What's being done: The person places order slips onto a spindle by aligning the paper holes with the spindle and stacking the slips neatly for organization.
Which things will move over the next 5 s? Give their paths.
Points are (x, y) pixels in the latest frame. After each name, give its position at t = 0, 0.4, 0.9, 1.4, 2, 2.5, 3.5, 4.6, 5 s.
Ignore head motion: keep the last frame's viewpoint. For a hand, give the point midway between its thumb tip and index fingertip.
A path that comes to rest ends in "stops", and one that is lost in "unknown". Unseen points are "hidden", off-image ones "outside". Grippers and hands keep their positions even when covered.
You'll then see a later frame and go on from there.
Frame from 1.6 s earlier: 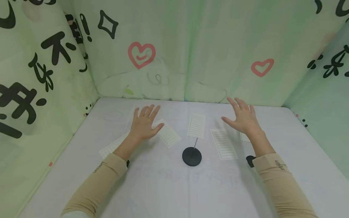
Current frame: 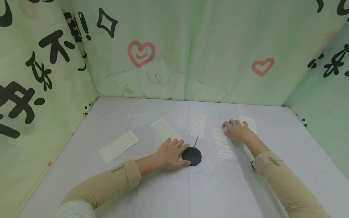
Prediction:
white lined order slip: (223, 144) (223, 144) (223, 144) (223, 144) (223, 143) (217, 139) (221, 119) (199, 122) (193, 129)
left hand: (194, 153) (194, 153) (194, 153) (194, 153) (194, 154) (194, 153) (194, 151) (187, 130) (181, 138)
right hand: (227, 129) (227, 129) (227, 129) (228, 130) (228, 130) (230, 127) (238, 112) (219, 113) (214, 119)

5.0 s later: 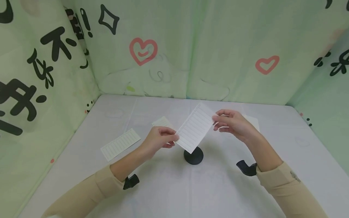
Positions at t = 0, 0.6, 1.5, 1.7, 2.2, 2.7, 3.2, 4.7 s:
white lined order slip: (195, 128) (188, 140) (183, 146) (183, 146) (183, 147) (182, 150) (179, 158) (178, 160)
left hand: (183, 137) (176, 147) (171, 153) (172, 153) (172, 153) (171, 155) (169, 161) (168, 163)
right hand: (217, 118) (211, 129) (206, 135) (206, 135) (206, 136) (205, 141) (203, 150) (207, 142)

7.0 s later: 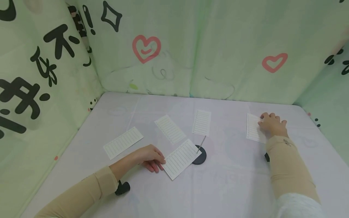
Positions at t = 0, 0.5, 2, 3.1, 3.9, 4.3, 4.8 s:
white lined order slip: (181, 159) (181, 159) (179, 160) (171, 171) stops
white lined order slip: (255, 128) (255, 129) (235, 113) (193, 120) (185, 137) (185, 144) (186, 145)
left hand: (170, 162) (170, 161) (170, 161) (173, 130) (172, 140) (172, 147) (173, 149)
right hand: (262, 121) (263, 120) (255, 110) (216, 111) (211, 128) (210, 136) (211, 137)

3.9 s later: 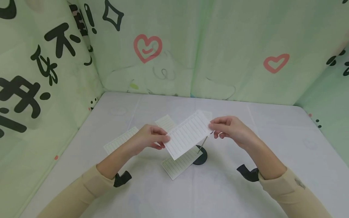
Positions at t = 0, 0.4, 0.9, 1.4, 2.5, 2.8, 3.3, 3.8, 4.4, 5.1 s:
white lined order slip: (188, 135) (188, 142) (188, 144) (188, 144) (187, 147) (185, 152) (183, 157) (183, 158) stops
left hand: (174, 139) (174, 146) (175, 147) (175, 148) (174, 151) (174, 155) (172, 159) stops
right hand: (212, 127) (212, 134) (212, 136) (212, 136) (211, 142) (209, 145) (206, 150) (206, 151) (206, 153) (210, 130)

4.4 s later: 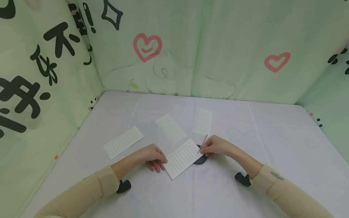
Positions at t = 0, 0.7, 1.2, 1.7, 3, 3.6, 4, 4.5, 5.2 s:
white lined order slip: (203, 122) (203, 122) (203, 122) (203, 122) (203, 122) (206, 121) (210, 116) (206, 111) hidden
left hand: (171, 161) (172, 161) (172, 161) (172, 162) (171, 162) (171, 162) (171, 162) (171, 162) (170, 140)
right hand: (206, 152) (210, 130) (210, 112) (209, 111) (210, 109) (215, 106) (224, 103) (226, 104) (218, 108)

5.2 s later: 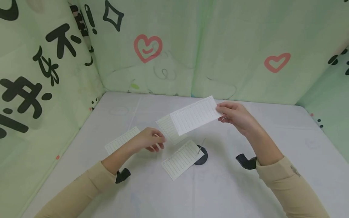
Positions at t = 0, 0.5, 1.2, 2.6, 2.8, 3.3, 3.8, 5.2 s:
white lined order slip: (195, 116) (190, 124) (186, 131) (186, 144) (186, 144) (187, 145) (187, 146) (183, 155)
left hand: (170, 140) (174, 125) (171, 133) (172, 147) (172, 147) (173, 149) (175, 150) (171, 157)
right hand: (219, 108) (213, 114) (212, 124) (212, 137) (211, 137) (211, 138) (210, 138) (207, 150)

